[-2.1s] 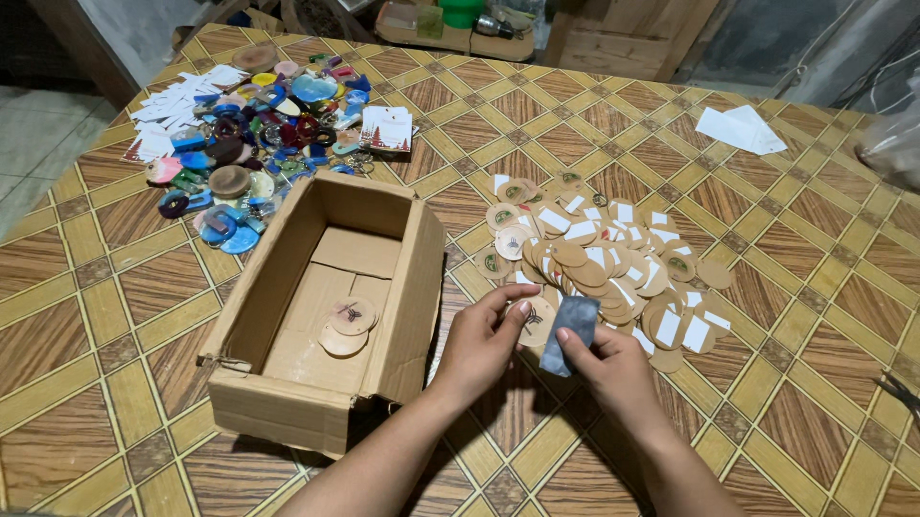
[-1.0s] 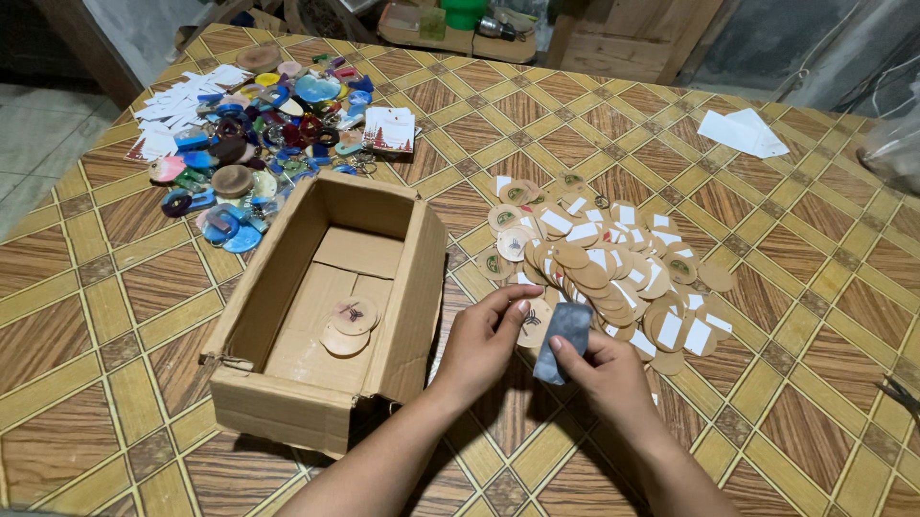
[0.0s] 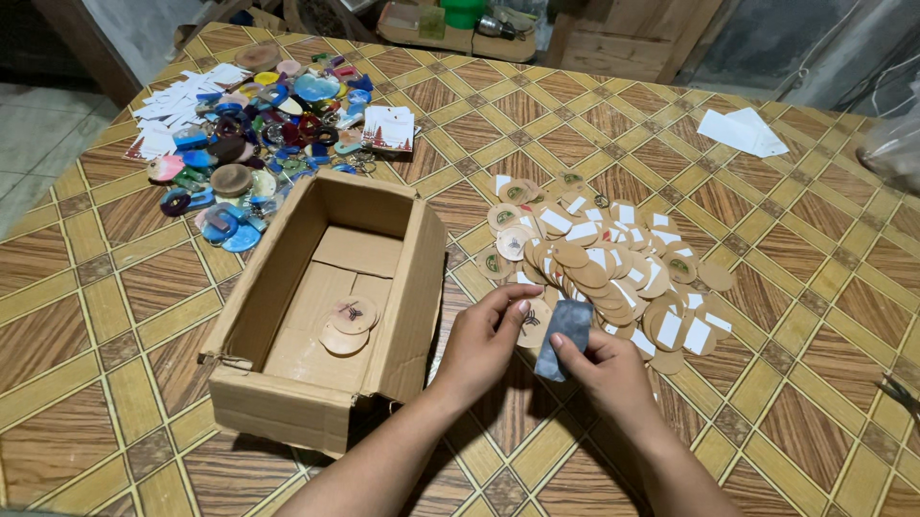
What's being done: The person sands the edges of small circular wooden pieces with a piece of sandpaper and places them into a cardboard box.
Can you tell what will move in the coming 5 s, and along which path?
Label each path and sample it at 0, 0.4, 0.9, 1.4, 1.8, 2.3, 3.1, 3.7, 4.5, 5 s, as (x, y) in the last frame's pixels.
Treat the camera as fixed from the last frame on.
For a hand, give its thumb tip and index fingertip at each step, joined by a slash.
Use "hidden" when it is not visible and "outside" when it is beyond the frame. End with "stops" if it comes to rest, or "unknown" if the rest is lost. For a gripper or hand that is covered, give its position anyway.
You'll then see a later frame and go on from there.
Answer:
blue-gray sandpaper: (563, 339) (567, 336) (569, 335) (563, 332) (595, 315) (569, 331) (563, 338) (571, 334) (555, 344) (555, 344)
right hand: (556, 340)/(549, 353) (560, 337)/(553, 353) (560, 337)/(554, 349) (556, 338)/(549, 350) (590, 311)/(578, 326) (558, 330)/(556, 350) (552, 339)/(546, 346) (560, 333)/(560, 352) (545, 343)/(539, 354) (544, 343)/(537, 350)

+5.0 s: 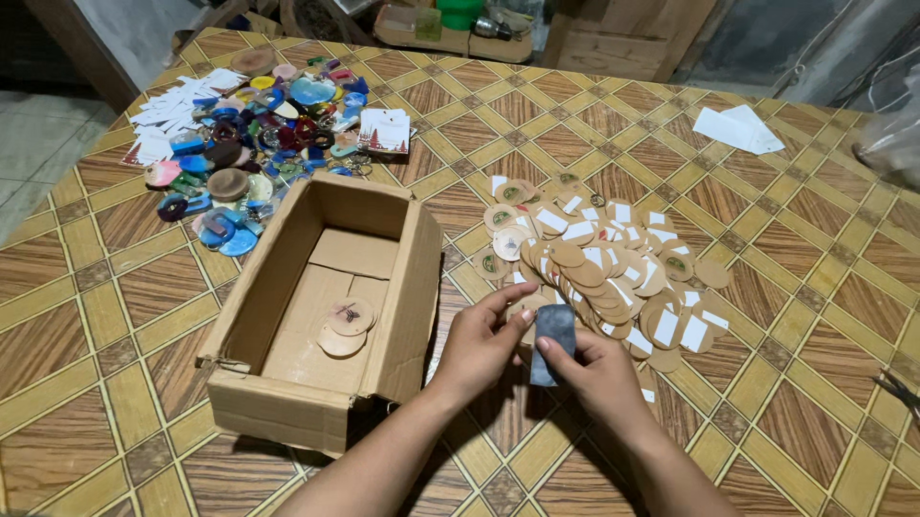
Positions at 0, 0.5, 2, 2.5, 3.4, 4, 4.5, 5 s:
blue-gray sandpaper: (552, 343) (553, 344) (569, 327) (570, 329) (566, 335) stops
left hand: (532, 313)/(539, 284) (530, 314)/(538, 285) (521, 310)/(516, 290) (528, 307)/(522, 289) (524, 314)/(528, 295) (527, 312)/(531, 293) stops
right hand: (541, 342)/(534, 350) (540, 344)/(534, 350) (542, 331)/(544, 342) (566, 323)/(555, 339) (551, 330)/(554, 354) (555, 334)/(549, 345) (560, 330)/(554, 345) (546, 333)/(547, 356)

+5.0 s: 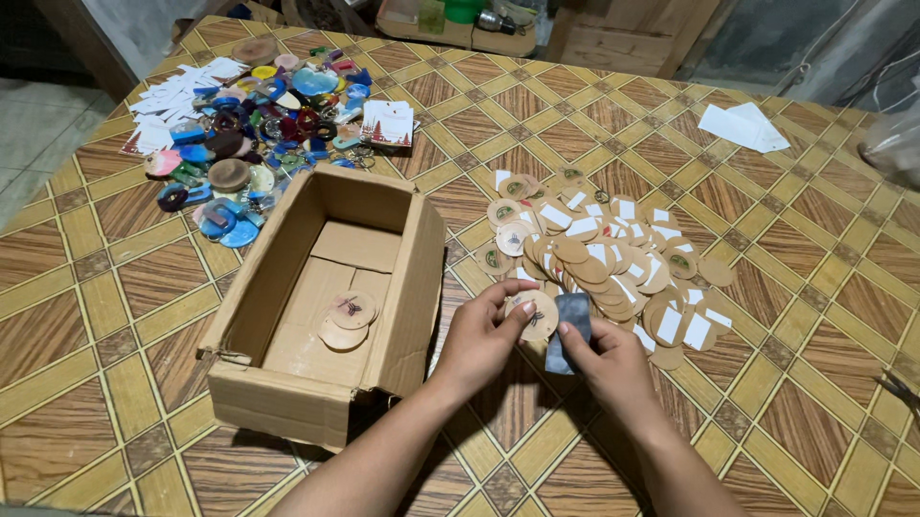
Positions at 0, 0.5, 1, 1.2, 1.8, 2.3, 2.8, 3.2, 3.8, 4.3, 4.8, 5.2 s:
blue-gray sandpaper: (569, 332) (617, 299) (571, 325) (561, 333) (568, 328) (571, 326) (572, 333) (573, 334) (576, 327) (584, 324) (593, 315) (646, 293)
wooden disc with dark insect print: (532, 316) (532, 315) (533, 319) (532, 319) (531, 319) (531, 322) (532, 328) (532, 329) (534, 330) (527, 322) (499, 325) (424, 337)
left hand: (533, 309)/(541, 287) (536, 311)/(542, 282) (530, 310)/(539, 287) (528, 309)/(539, 286) (528, 309)/(524, 294) (528, 309)/(529, 294) (532, 312)/(533, 301) (532, 310)/(535, 305) (533, 312)/(541, 305) (521, 311)/(531, 295) (506, 330)/(504, 309) (351, 317)/(346, 312)
right hand: (549, 329)/(550, 352) (588, 313)/(597, 319) (553, 330)/(555, 335) (542, 342)/(548, 342) (548, 334)/(553, 340) (553, 334)/(557, 342) (552, 336)/(556, 356) (561, 337)/(559, 353) (564, 328)/(567, 348) (571, 317)/(573, 339) (586, 310)/(590, 333) (640, 284)/(644, 311)

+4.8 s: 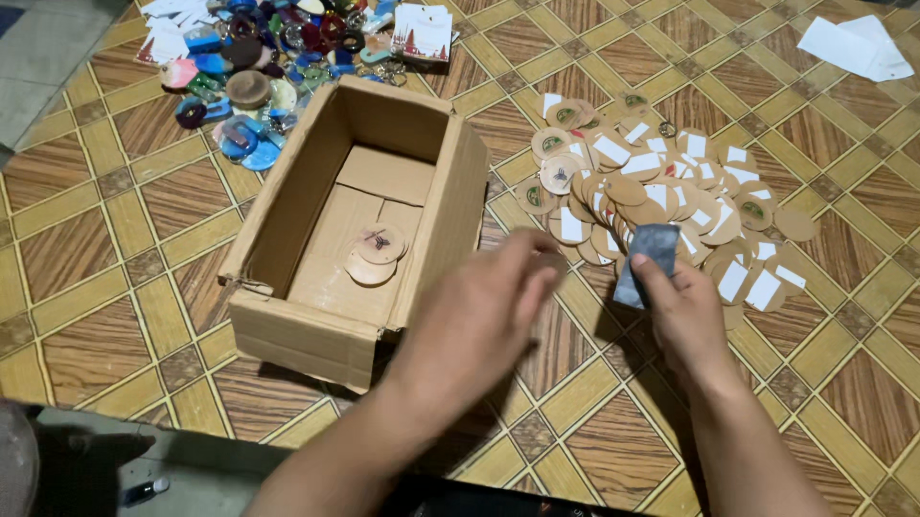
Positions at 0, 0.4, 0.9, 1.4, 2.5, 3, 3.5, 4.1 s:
blue-gray sandpaper: (645, 264) (713, 243) (727, 235) (725, 233) (693, 242) (672, 250) (665, 256) (647, 274)
wooden disc with dark insect print: (543, 270) (456, 279) (375, 287) stops
wooden disc with green print: (535, 195) (535, 195) hidden hidden (594, 261) (593, 251) (616, 253) (605, 246)
left hand: (553, 276)/(551, 252) (378, 252)/(373, 246) (555, 191)/(557, 186) (539, 200)/(534, 193) (583, 251)/(612, 230) (599, 261)/(585, 236) (618, 261)/(623, 216) (604, 251)/(607, 214)
right hand: (638, 259)/(640, 285) (707, 232)/(708, 264) (719, 225)/(713, 253) (719, 223)/(715, 248) (677, 232)/(689, 239) (649, 244)/(662, 238) (652, 247)/(650, 244) (622, 257)/(629, 277)

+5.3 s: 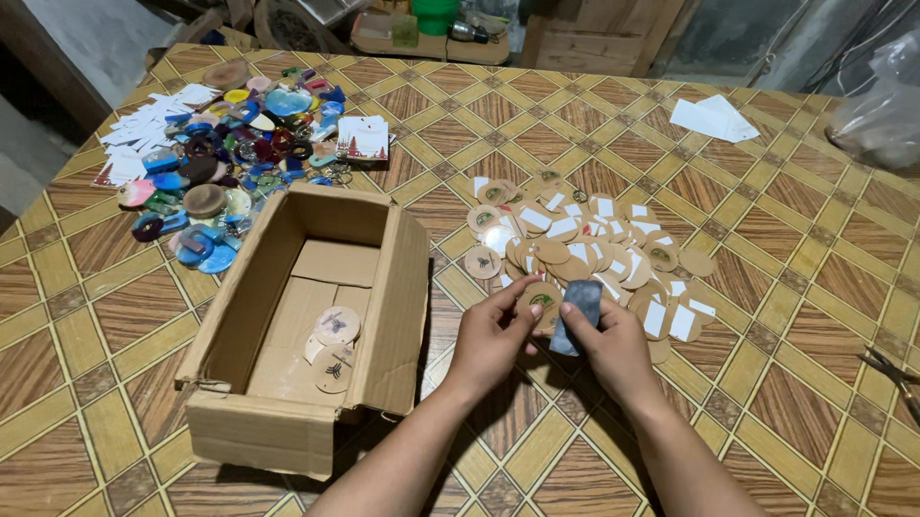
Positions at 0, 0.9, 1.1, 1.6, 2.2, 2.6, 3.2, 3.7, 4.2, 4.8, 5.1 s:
blue-gray sandpaper: (576, 317) (590, 305) (598, 298) (572, 310) (576, 311) (571, 314) (558, 324) (559, 324) (558, 326) (584, 306) (573, 312)
left hand: (538, 308)/(542, 275) (537, 306)/(543, 275) (530, 306)/(536, 275) (539, 312)/(551, 275) (531, 299)/(529, 286) (523, 295)/(517, 286) (519, 294)/(514, 286) (519, 294)/(514, 284) (517, 294)/(514, 284) (519, 292)/(514, 276) (520, 295)/(521, 274)
right hand: (560, 305)/(565, 325) (575, 293)/(577, 309) (579, 294)/(586, 290) (553, 305)/(558, 306) (554, 304)/(561, 313) (551, 307)/(555, 318) (535, 314)/(545, 334) (538, 316)/(545, 332) (539, 315)/(548, 337) (567, 301)/(572, 301) (557, 313)/(568, 296)

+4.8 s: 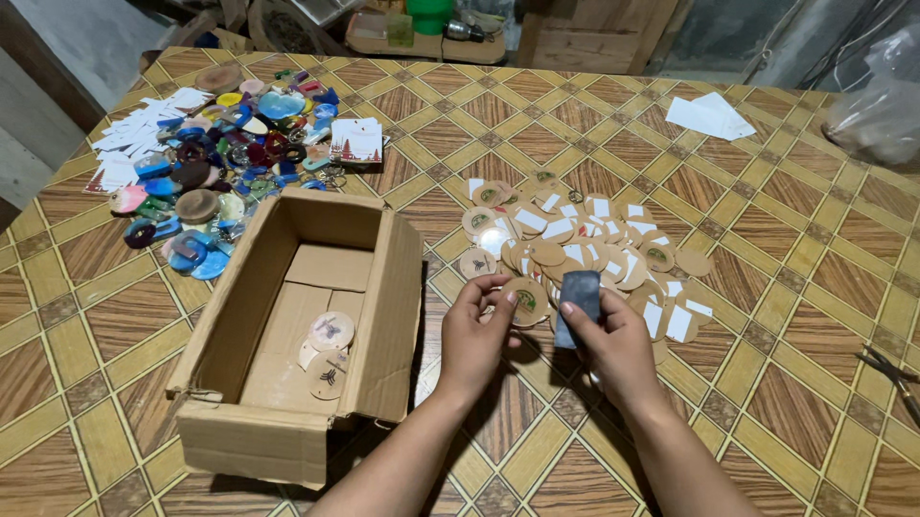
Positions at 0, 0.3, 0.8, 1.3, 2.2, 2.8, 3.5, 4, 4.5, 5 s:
blue-gray sandpaper: (578, 307) (567, 314) (584, 303) (572, 313) (578, 306) (564, 318) (563, 323) (561, 327) (580, 309) (569, 323)
wooden disc with green print: (525, 302) (525, 306) (524, 301) (530, 311) (529, 312) (528, 322) (525, 321) (522, 320) (521, 318) (534, 332)
left hand: (512, 294)/(508, 278) (513, 297)/(514, 276) (518, 302)/(515, 278) (529, 308)/(529, 286) (527, 309)/(525, 291) (528, 317)/(534, 299) (527, 317)/(536, 297) (524, 317)/(532, 297) (520, 316)/(529, 297) (535, 330)/(546, 309)
right hand: (561, 303)/(565, 303) (551, 315)/(561, 298) (574, 298)/(574, 292) (560, 313)/(564, 285) (570, 313)/(571, 285) (550, 309)/(556, 320) (548, 317)/(558, 327) (546, 320)/(558, 332) (566, 301)/(573, 313) (553, 317)/(565, 324)

